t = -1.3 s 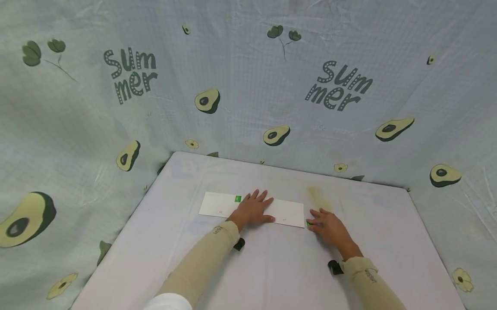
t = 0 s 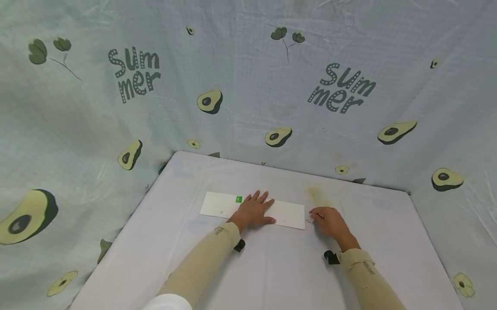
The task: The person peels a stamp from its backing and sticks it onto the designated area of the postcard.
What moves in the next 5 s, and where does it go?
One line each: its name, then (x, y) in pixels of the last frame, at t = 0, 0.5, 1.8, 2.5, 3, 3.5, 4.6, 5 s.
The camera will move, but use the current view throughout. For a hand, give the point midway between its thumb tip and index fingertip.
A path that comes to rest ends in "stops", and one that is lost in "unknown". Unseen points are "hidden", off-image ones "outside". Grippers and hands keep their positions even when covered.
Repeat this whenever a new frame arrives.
small green stamp: (311, 218) (309, 214) (313, 206) (312, 198) (310, 195) (308, 192) (303, 188) (302, 188)
right hand: (308, 216) (307, 213) (310, 205) (309, 200) (306, 197) (305, 194) (299, 189) (298, 189)

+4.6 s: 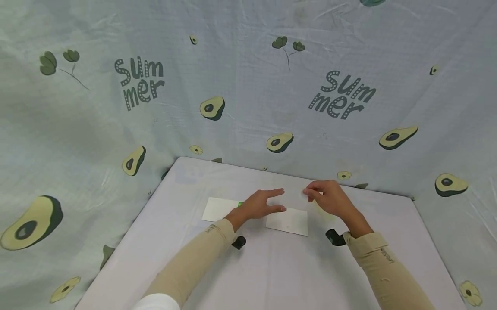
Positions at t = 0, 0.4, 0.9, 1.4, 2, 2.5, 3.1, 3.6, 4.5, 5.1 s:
small green stamp: (304, 193) (303, 193) (302, 193) (299, 194) (294, 194) (293, 193) stops
small white stamp backing paper: hidden hidden hidden hidden hidden hidden hidden (296, 194) (334, 214) (331, 231)
left hand: (282, 200) (284, 197) (287, 195) (292, 195) (293, 192) (290, 188) (290, 191) (290, 194) (289, 192) (287, 192)
right hand: (301, 194) (300, 194) (300, 194) (296, 194) (290, 192) (290, 197) (292, 197) (294, 193) (332, 211) (322, 208)

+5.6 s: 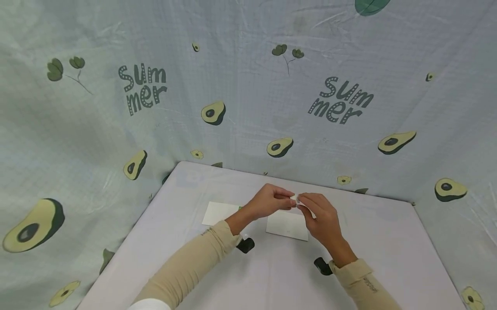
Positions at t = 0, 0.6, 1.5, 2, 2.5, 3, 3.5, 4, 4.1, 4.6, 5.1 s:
small green stamp: (295, 199) (297, 199) (300, 194) (302, 190) (300, 193) (301, 198) (304, 207) (305, 211) (306, 211) (305, 215) (305, 217)
left hand: (291, 199) (295, 201) (297, 202) (282, 207) (279, 215) unknown
right hand: (295, 203) (297, 197) (299, 189) (300, 185) (298, 187) (300, 194) (302, 202) (303, 207) (303, 208) (303, 212) (302, 214)

